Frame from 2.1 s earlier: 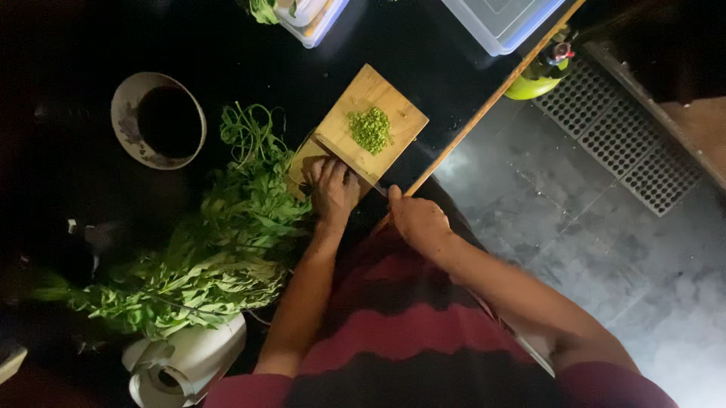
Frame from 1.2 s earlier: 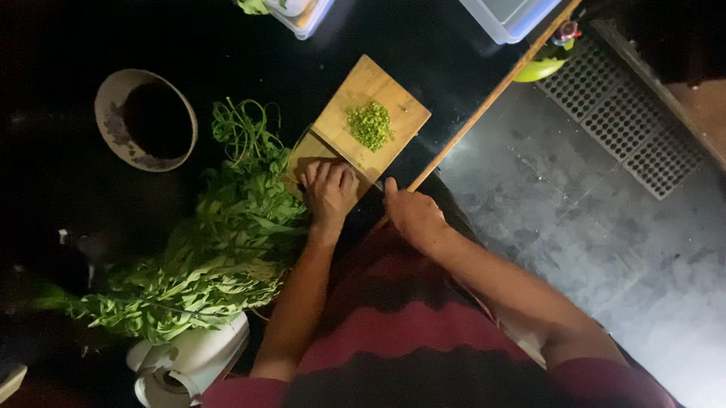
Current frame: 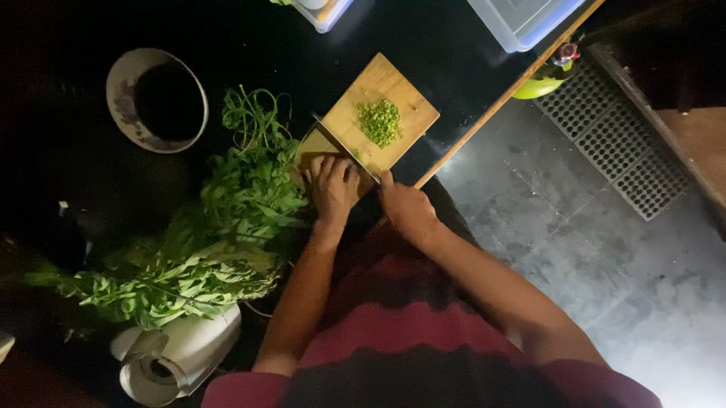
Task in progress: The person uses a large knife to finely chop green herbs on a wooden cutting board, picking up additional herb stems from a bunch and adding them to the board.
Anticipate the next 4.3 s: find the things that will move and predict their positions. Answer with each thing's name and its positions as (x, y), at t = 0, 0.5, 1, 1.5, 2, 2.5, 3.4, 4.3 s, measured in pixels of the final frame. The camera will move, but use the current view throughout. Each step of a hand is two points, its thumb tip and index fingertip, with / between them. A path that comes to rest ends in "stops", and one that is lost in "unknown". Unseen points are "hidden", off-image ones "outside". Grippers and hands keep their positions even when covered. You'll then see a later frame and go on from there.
large steel cleaver with black handle: (352, 153) (347, 149) (350, 154) (354, 151) (356, 146) (352, 156) (347, 147) (439, 72)
left hand: (352, 168)/(347, 164) (351, 167)/(348, 159) (351, 167)/(347, 162) (348, 165)/(345, 158) (349, 170)/(341, 160) (346, 166)/(342, 164) (346, 171)/(342, 166) (260, 115)/(271, 117)
right hand: (384, 195)/(391, 185) (386, 193)/(388, 177) (381, 190)/(392, 186) (387, 189)/(396, 180) (385, 195)/(396, 183) (384, 201)/(395, 192) (386, 181)/(387, 169) (444, 149)/(445, 147)

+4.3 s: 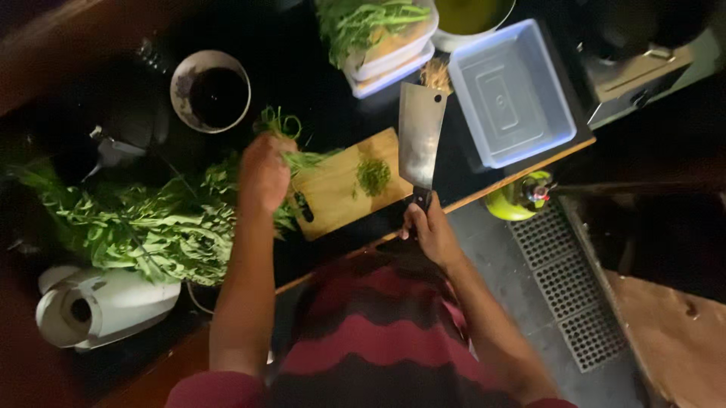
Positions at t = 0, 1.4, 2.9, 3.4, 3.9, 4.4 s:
large steel cleaver with black handle: (421, 145) (438, 141) (443, 165) (432, 156) (401, 155) (389, 149)
small bunch of leafy herb sprigs: (297, 161) (368, 13) (354, 25) stops
tangle of thin curly herb stems: (278, 125) (278, 125) (278, 125) (242, 121) (232, 109) (232, 109)
left hand: (271, 136)/(278, 141) (377, 1)/outside (249, 136)/(245, 121) (268, 103)/(267, 106) (253, 114)/(253, 117) (282, 161)/(272, 158)
right hand: (412, 205)/(413, 204) (439, 196)/(441, 196) (477, 209)/(478, 194) (458, 201)/(467, 188) (426, 200)/(435, 185) (415, 193)/(423, 180)

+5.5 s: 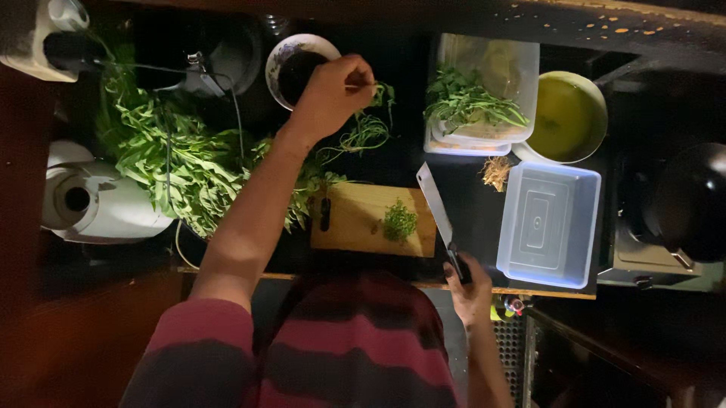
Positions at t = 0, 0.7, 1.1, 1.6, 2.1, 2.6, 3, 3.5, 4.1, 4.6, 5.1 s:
large steel cleaver with black handle: (438, 214) (446, 212) (446, 207) (449, 205) (447, 205) (441, 204) (430, 212) (404, 240) (410, 237) (363, 168) (365, 160)
few thin green herb stems: (379, 91) (401, 136) (368, 158) (401, 133) (378, 149) (352, 167) (354, 198) (352, 199) (348, 201) (347, 201) (351, 197)
left hand: (375, 91)/(368, 86) (392, 136)/(387, 134) (362, 155)/(359, 155) (404, 131)/(404, 127) (355, 161)/(349, 155) (349, 165)/(348, 159) (338, 208)/(337, 200) (343, 202)/(338, 185) (345, 208)/(347, 208) (343, 211)/(346, 212) (344, 208)/(344, 203)
right hand: (446, 267)/(456, 256) (452, 265)/(461, 254) (452, 260)/(458, 250) (453, 258)/(462, 249) (452, 256)/(463, 248) (447, 260)/(457, 250) (441, 272)/(445, 256) (407, 293)/(416, 283) (386, 285)/(394, 281) (337, 233)/(350, 224) (347, 226)/(356, 216)

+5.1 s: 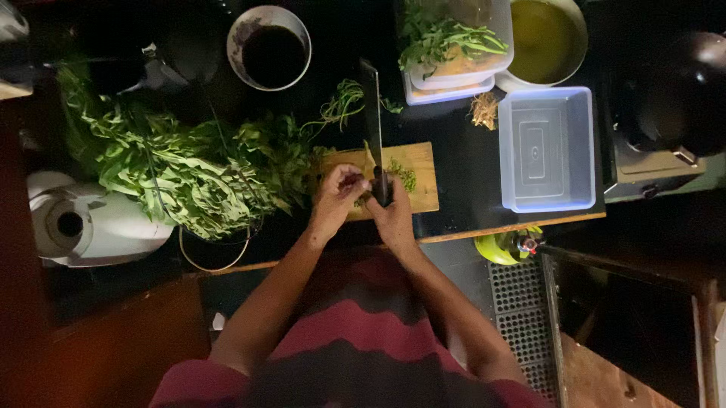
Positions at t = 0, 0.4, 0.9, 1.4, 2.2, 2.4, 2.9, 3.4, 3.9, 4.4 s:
large steel cleaver with black handle: (374, 127) (393, 110) (398, 98) (383, 99) (392, 190) (403, 184) (404, 188) (409, 192) (381, 189) (372, 190)
few thin green herb stems: (366, 168) (375, 174) (371, 170) (372, 166) (347, 186) (358, 179) (334, 184) (365, 185) (370, 187) hidden
left hand: (362, 181)/(360, 176) (368, 188)/(366, 168) (357, 188)/(361, 178) (370, 182)/(372, 164) (344, 194)/(341, 185) (360, 192)/(357, 177) (336, 193)/(330, 189) (358, 192)/(355, 185) (365, 185)/(366, 179) (369, 186)/(369, 179)
right hand: (369, 198)/(375, 186) (380, 182)/(386, 173) (373, 168)/(382, 160) (374, 170)/(382, 162) (392, 228)/(401, 229) (402, 223)/(409, 223) (402, 226)/(408, 225) (406, 236)/(412, 232) (391, 235)/(400, 227) (393, 248)/(401, 229)

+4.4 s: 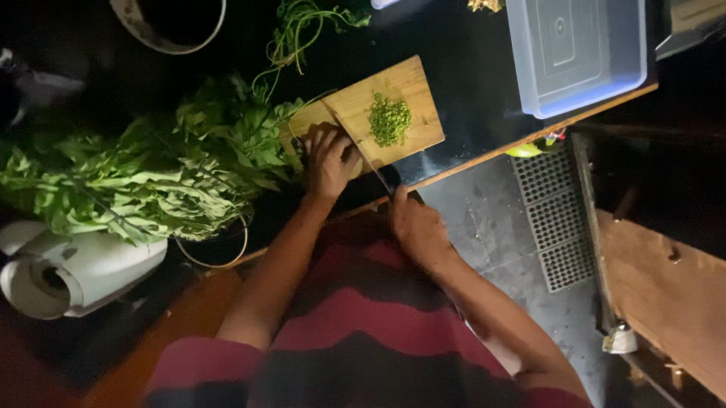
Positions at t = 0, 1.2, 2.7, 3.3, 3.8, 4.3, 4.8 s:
large steel cleaver with black handle: (362, 151) (352, 149) (349, 147) (348, 150) (345, 145) (341, 139) (345, 146)
left hand: (357, 148)/(354, 141) (350, 155)/(348, 148) (349, 162)/(347, 153) stops
right hand: (400, 211)/(405, 187) (385, 192)/(391, 185) (385, 194)/(388, 185) (380, 197)/(384, 191) (381, 195)/(384, 186) stops

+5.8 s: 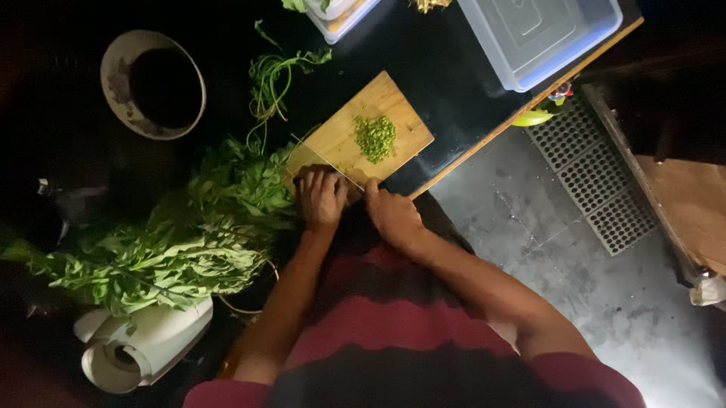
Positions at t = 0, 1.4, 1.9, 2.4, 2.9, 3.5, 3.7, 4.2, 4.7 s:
large steel cleaver with black handle: (334, 167) (353, 164) (351, 162) (351, 166) (351, 165) (348, 165) (347, 164) (346, 166) (350, 160)
right hand: (373, 202)/(377, 183) (386, 201)/(394, 193) (390, 205)/(394, 198) (385, 204)/(391, 194) (388, 206)/(393, 199) (384, 203)/(389, 196) (386, 206)/(391, 193) (381, 205)/(387, 197) (381, 208)/(390, 184)

